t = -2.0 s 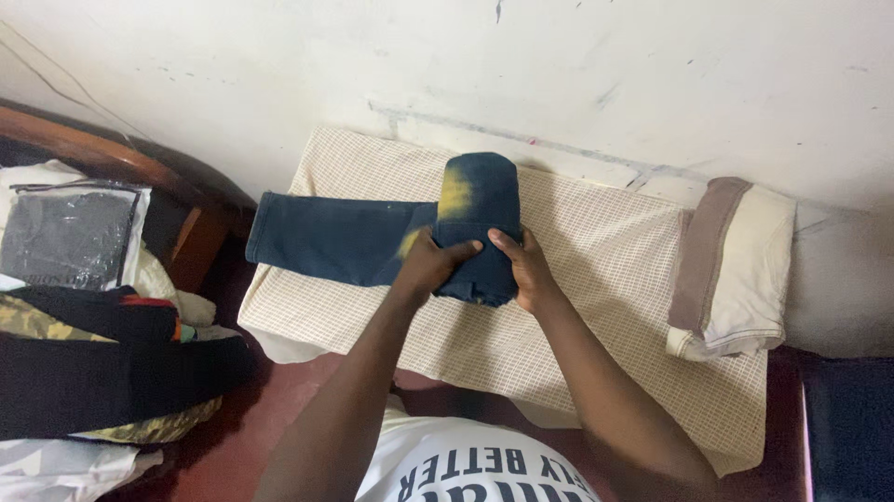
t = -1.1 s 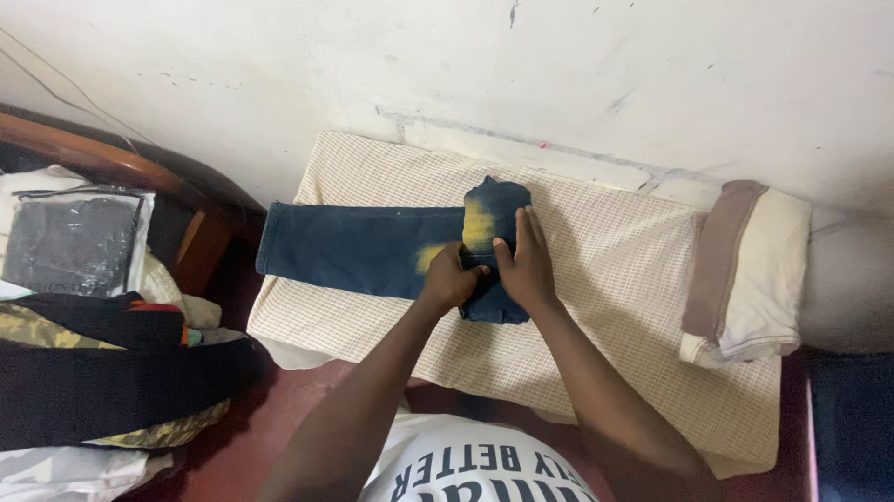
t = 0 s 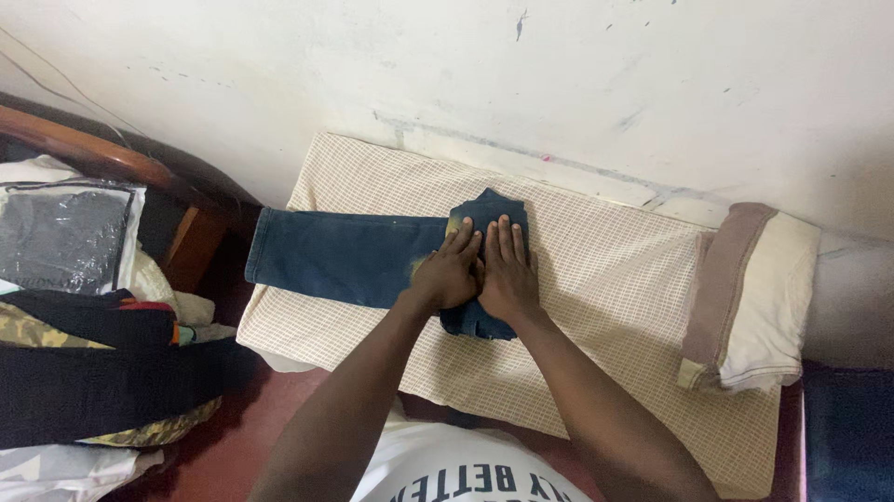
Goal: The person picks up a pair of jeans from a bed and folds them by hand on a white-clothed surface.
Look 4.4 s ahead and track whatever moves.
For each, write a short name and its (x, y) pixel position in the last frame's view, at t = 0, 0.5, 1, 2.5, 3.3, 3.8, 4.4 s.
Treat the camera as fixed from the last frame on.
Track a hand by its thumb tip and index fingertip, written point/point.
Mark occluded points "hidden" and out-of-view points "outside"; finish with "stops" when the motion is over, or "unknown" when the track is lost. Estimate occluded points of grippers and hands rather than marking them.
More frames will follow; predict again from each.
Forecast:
dark blue jeans with yellow patches: (479, 230) (479, 232) (480, 235) (469, 241) (450, 236) (437, 236) (422, 232)
left hand: (478, 261)/(477, 229) (476, 268)/(472, 227) (472, 277)/(471, 225) (484, 279)/(465, 256) (485, 285)/(438, 252) (461, 289)/(441, 248) (429, 281)/(414, 246)
right hand: (474, 260)/(495, 223) (471, 263)/(494, 225) (475, 277)/(495, 241) (499, 261)/(524, 249) (472, 242)/(490, 228) (448, 235)/(469, 221) (433, 246)/(444, 220)

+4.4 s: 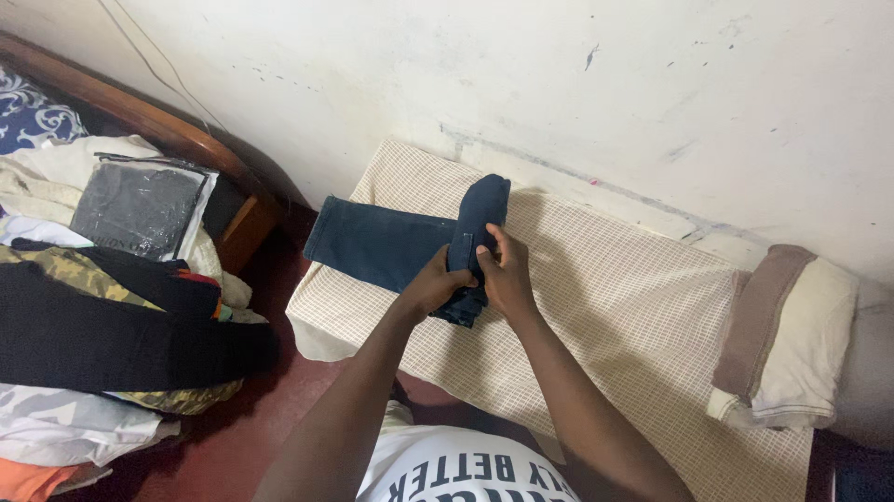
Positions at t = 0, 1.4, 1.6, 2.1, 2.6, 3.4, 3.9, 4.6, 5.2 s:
dark blue jeans with yellow patches: (471, 236) (428, 235) (422, 236) (420, 233) (416, 229) (414, 228) (414, 229) (411, 231) (406, 228)
left hand: (475, 279)/(460, 249) (427, 253)/(399, 252) (419, 253)/(393, 255) (414, 255)/(393, 225) (404, 257)/(397, 226) (405, 258)/(393, 230) (404, 256)/(392, 228) (409, 260)/(392, 233) (409, 265)/(401, 236)
right hand: (480, 249)/(491, 227) (433, 280)/(462, 243) (429, 283)/(455, 243) (432, 286)/(444, 242) (410, 321)/(429, 240) (410, 318)/(428, 243) (408, 319)/(426, 242) (402, 323)/(427, 245) (413, 310)/(419, 250)

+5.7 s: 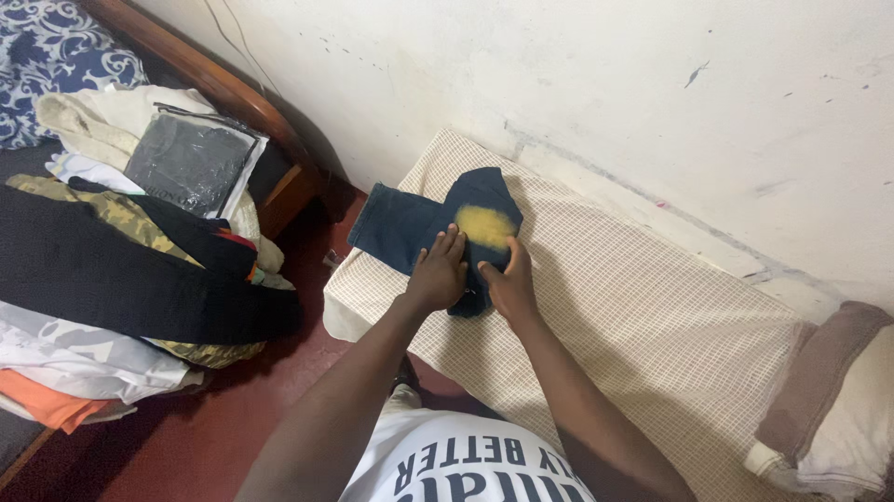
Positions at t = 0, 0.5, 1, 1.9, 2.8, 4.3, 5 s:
dark blue jeans with yellow patches: (468, 227) (470, 233) (475, 235) (539, 255) (503, 229) (473, 233) (542, 265)
left hand: (462, 264)/(459, 231) (476, 263)/(459, 234) (493, 259)/(466, 232) (556, 277)/(529, 247) (506, 245)/(478, 228) (436, 229)/(446, 247) (498, 261)/(506, 276)
right hand: (480, 264)/(513, 239) (482, 258)/(491, 252) (496, 261)/(495, 258) (549, 270)/(556, 271) (515, 233)/(526, 226) (497, 242)/(497, 255) (559, 287)/(553, 274)

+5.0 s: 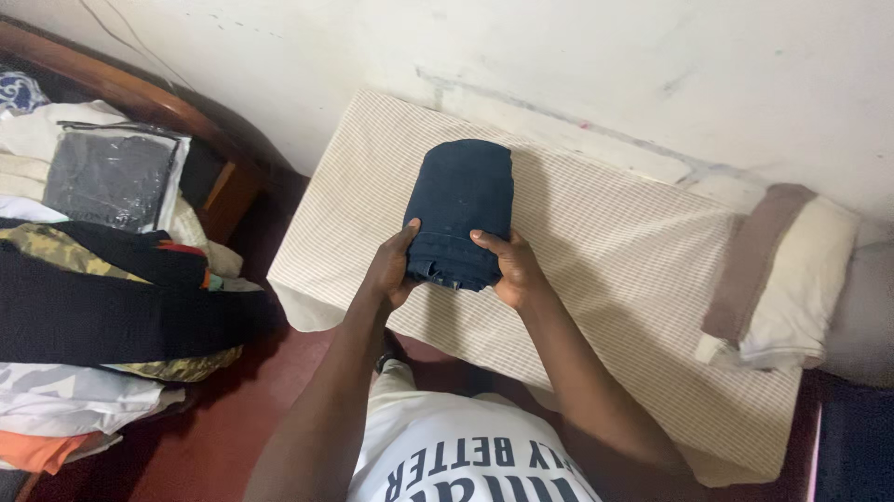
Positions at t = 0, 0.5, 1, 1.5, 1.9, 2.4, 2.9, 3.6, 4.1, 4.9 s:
dark blue jeans with yellow patches: (461, 215) (519, 223) (540, 221) (597, 237) (664, 237) (693, 248) (690, 241) stops
left hand: (412, 220)/(433, 232) (473, 228)/(482, 246) (501, 233)/(504, 250) (563, 248)/(557, 257) (641, 253)/(607, 245) (665, 267)/(630, 253) (671, 262)/(639, 213) (658, 314)/(695, 265) (659, 308)/(697, 256) (656, 327)/(677, 257)
right hand: (473, 234)/(478, 221) (529, 248)/(534, 233) (548, 249)/(550, 236) (615, 266)/(606, 260) (666, 284)/(684, 277) (700, 276)/(704, 263) (696, 270)/(739, 249) (719, 278)/(760, 262) (714, 278)/(757, 262) (708, 277)/(742, 257)

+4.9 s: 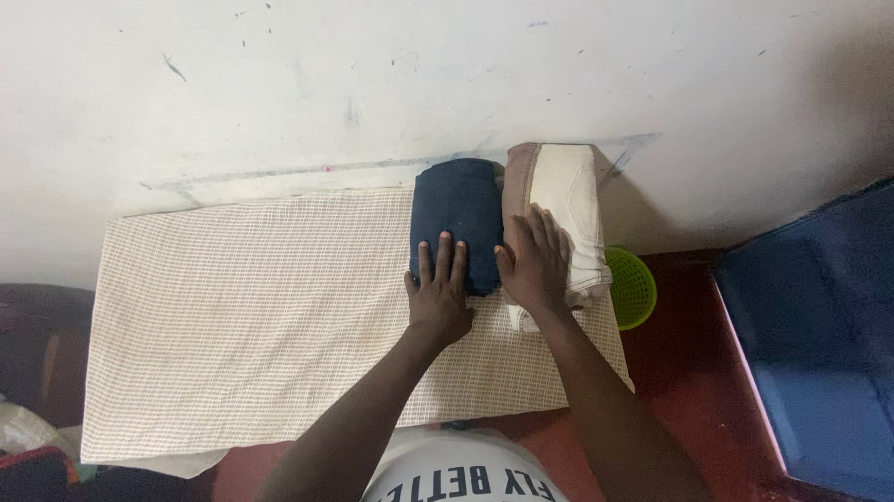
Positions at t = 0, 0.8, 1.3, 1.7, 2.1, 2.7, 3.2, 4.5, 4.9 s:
left hand: (472, 313)/(460, 243) (472, 305)/(459, 237) (466, 310)/(456, 240) (471, 306)/(456, 241) (477, 319)/(457, 241) (475, 314)/(454, 242) (480, 311)/(446, 242) (374, 371)/(335, 309) (376, 364)/(335, 305)
right hand: (497, 246)/(518, 215) (485, 249)/(500, 223) (470, 266)/(497, 227) (463, 285)/(497, 229) (461, 285)/(496, 230) (459, 284)/(494, 231) (459, 284)/(495, 229) (368, 360)/(368, 307) (373, 356)/(377, 311)

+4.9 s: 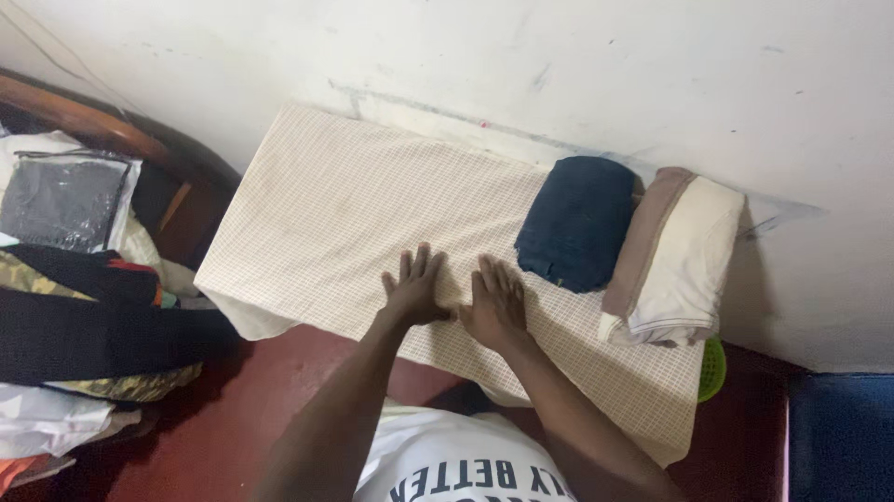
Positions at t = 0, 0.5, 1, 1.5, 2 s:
left hand: (458, 317)/(440, 253) (431, 308)/(408, 272) (382, 318)/(376, 293) (312, 319)/(307, 296) (231, 313)/(229, 301)
right hand: (461, 308)/(478, 271) (438, 317)/(456, 275) (382, 331)/(386, 290) (306, 347)/(302, 307) (210, 345)/(220, 296)

